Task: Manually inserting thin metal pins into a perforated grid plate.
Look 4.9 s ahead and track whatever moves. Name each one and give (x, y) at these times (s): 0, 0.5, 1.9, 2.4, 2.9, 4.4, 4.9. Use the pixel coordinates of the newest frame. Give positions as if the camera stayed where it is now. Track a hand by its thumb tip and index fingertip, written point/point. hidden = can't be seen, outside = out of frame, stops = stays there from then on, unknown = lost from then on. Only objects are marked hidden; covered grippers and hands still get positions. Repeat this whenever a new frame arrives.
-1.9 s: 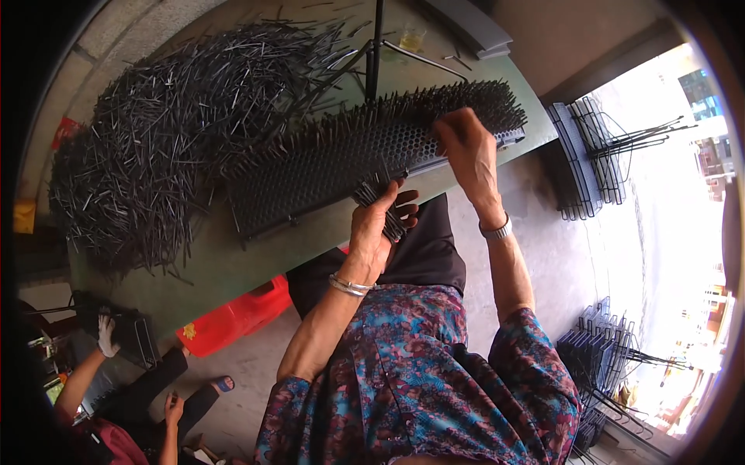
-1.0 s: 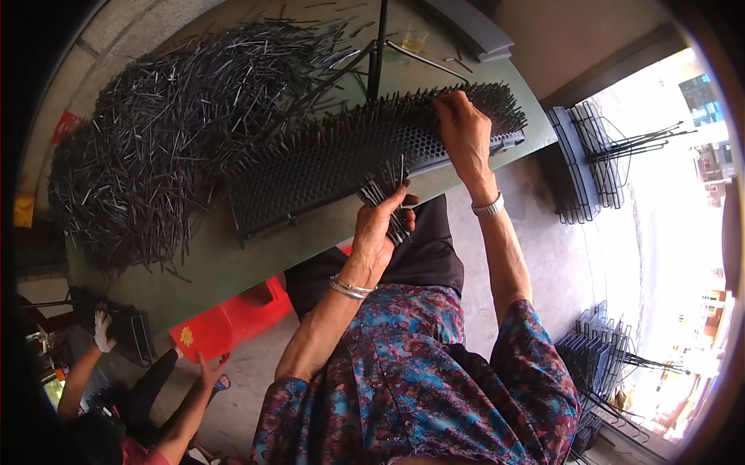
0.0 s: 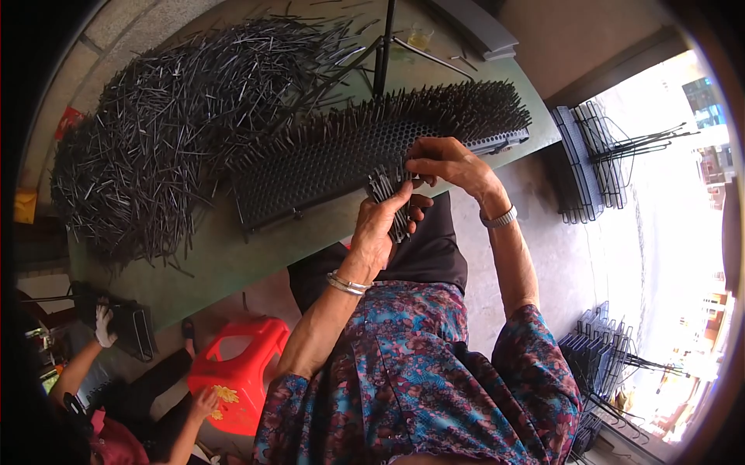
left hand: (409, 180)/(420, 182) (408, 173)/(422, 183) (405, 174)/(415, 181) (413, 181)/(420, 188) (412, 179)/(420, 183) (391, 182)/(403, 186) (399, 180)/(409, 181)
right hand: (410, 166)/(409, 166) (420, 161)/(420, 164) (427, 154)/(426, 159) (431, 152)/(429, 154) (436, 154)/(433, 156) (444, 115)/(447, 114) (447, 115)/(456, 118)

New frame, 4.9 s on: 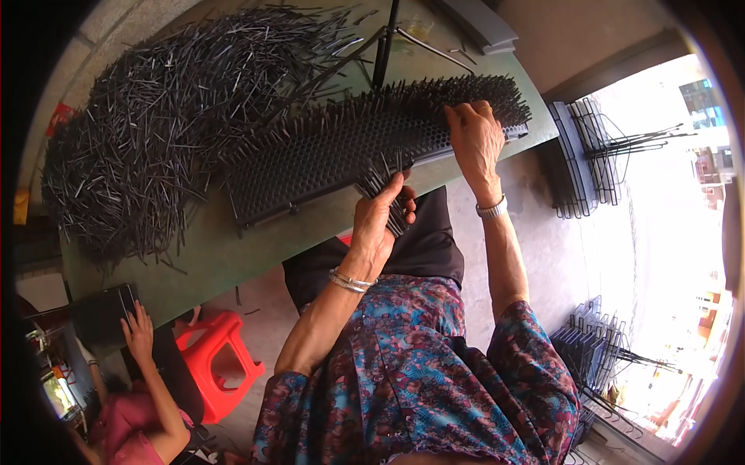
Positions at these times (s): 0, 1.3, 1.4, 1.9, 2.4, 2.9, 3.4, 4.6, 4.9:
bundle of thin dark metal pins: (385, 195) (387, 196) (387, 197) (387, 197) (389, 201) (399, 208) (384, 203) (386, 201) (390, 200)
left hand: (398, 173)/(407, 175) (392, 175)/(401, 176) (394, 176)/(404, 176) (398, 178)/(408, 182) (406, 181)/(414, 183) (423, 194)/(427, 191) (401, 181)/(410, 181) (397, 179)/(410, 186) (406, 181)/(419, 186)
right hand: (447, 108)/(456, 112) (471, 113)/(474, 112) (470, 112)/(473, 111) (459, 118)/(463, 114) (452, 132)/(455, 128) (431, 166)/(430, 171) (485, 137)/(488, 136) (463, 121)/(466, 119) (461, 132)/(464, 131)

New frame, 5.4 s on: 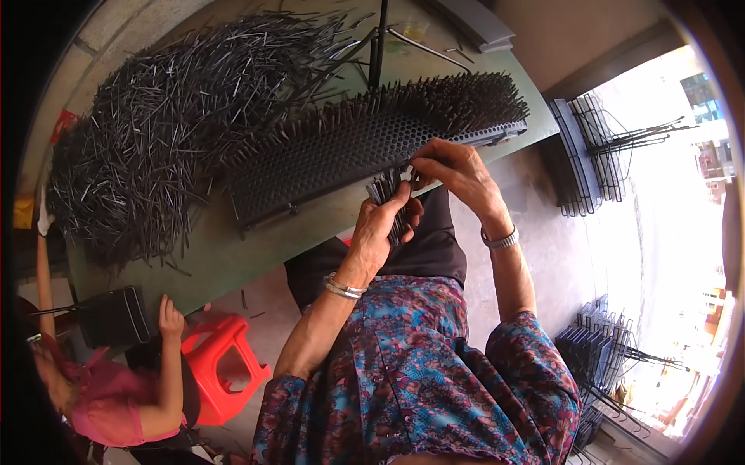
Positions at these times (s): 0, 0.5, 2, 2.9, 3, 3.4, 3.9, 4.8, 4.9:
bundle of thin dark metal pins: (390, 201) (380, 198) (377, 194) (383, 197) (385, 197) (373, 198) (382, 201) (378, 197) (380, 194)
left hand: (408, 181)/(418, 191) (382, 175)/(396, 180) (386, 173)/(398, 173) (403, 182)/(412, 181) (404, 182)/(414, 182) (387, 170)/(399, 173) stops
right hand: (421, 159)/(419, 160) (442, 93)/(442, 90) (423, 99)/(426, 90) (406, 154)/(401, 155) (407, 157)/(404, 158) (428, 138)/(425, 138) (453, 98)/(455, 96) (437, 101)/(436, 97) (431, 104)/(429, 100)

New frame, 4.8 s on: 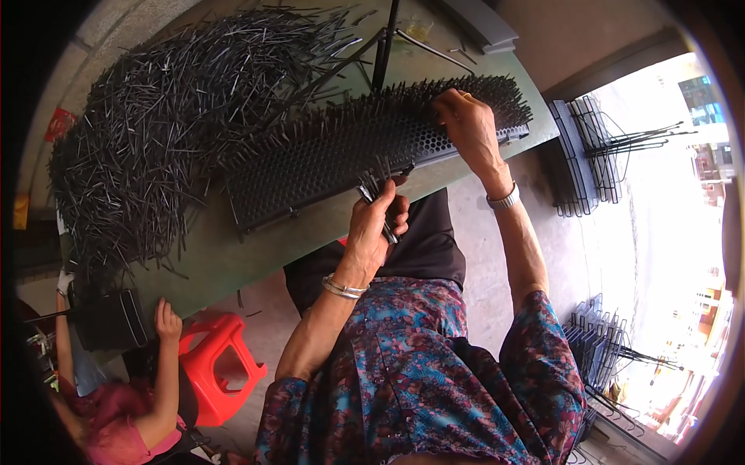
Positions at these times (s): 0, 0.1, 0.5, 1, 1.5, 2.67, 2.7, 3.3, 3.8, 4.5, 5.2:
bundle of thin dark metal pins: (380, 201) (381, 197) (381, 196) (384, 198) (394, 204) (378, 201) (378, 201) (375, 199) (371, 198) (371, 196) (379, 197)
left hand: (390, 179)/(403, 180) (392, 178)/(405, 178) (394, 180)/(408, 179) (400, 182)/(415, 181) (413, 192)/(423, 198) (388, 178)/(402, 183) (388, 179)/(401, 183) (378, 178)/(394, 180) (376, 179)/(394, 179) (381, 178)/(394, 181) (391, 180)/(403, 180)
right hand: (441, 104)/(439, 100) (434, 106)/(432, 102) (435, 105)/(434, 97) (422, 131)/(426, 115) (416, 163)/(412, 163) (480, 117)/(479, 112) (477, 117)/(477, 112) (470, 117)/(471, 113) (466, 117)/(467, 113) (450, 120)/(451, 114) (448, 120)/(448, 114)

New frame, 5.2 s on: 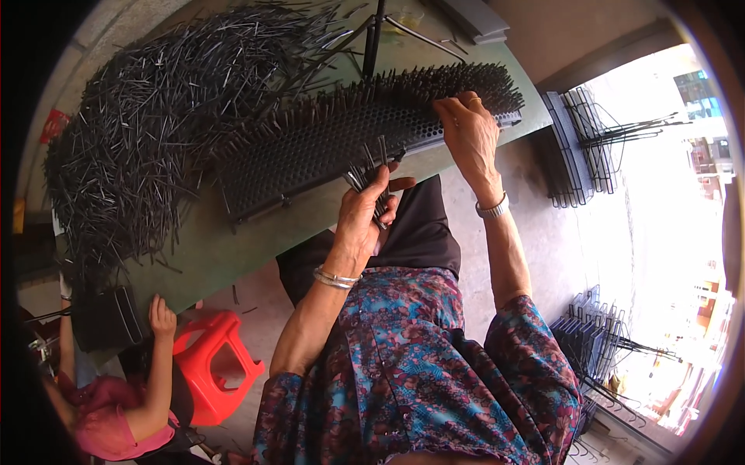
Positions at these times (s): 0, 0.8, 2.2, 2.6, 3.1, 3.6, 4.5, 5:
bundle of thin dark metal pins: (372, 184) (376, 187) (371, 188) (371, 186) (367, 192) (360, 193) (347, 194) (374, 193)
left hand: (384, 166)/(396, 167) (391, 170)/(402, 170) (379, 167)/(393, 177) (381, 174)/(390, 191) (376, 180)/(386, 197) unknown
right hand: (440, 106)/(441, 101) (442, 108)/(447, 99) (424, 83)/(426, 84) (406, 83)/(410, 77) (414, 96)/(414, 88) (420, 236)/(419, 233) (473, 190)/(472, 189) (407, 173)/(406, 157)

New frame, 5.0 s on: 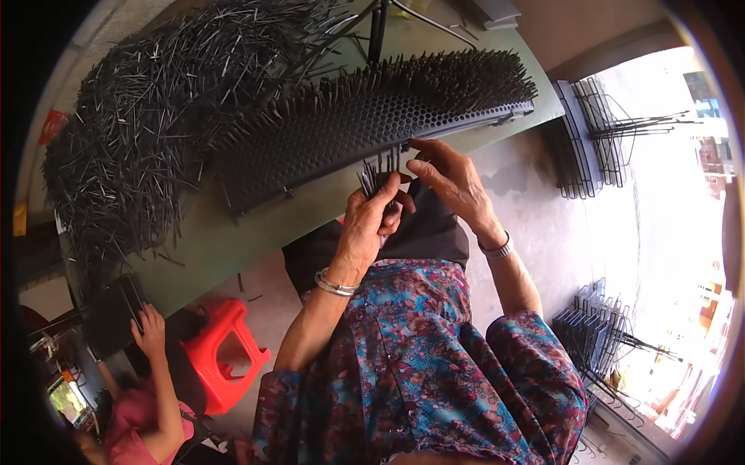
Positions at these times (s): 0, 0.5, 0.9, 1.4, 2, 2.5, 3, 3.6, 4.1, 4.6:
bundle of thin dark metal pins: (380, 184) (381, 182) (378, 181) (377, 168) (378, 179) (375, 183) (370, 173) (378, 170) (384, 174) (390, 173)
left hand: (393, 172)/(403, 184) (407, 177)/(414, 182) (404, 173)/(413, 178) (390, 155)/(403, 165) (380, 154)/(398, 157) (378, 153)/(396, 157) (381, 156)/(397, 161) (395, 158)/(411, 162) (407, 162)/(420, 168) (412, 165)/(424, 172)
right hand: (414, 163)/(413, 145) (408, 156)/(408, 156) (407, 161)/(409, 159) (459, 88)/(464, 87) (451, 87)/(457, 85) (438, 82)/(443, 78) (426, 81)/(426, 76) (404, 133)/(403, 124) (411, 152)/(405, 150) (416, 153)/(419, 155)

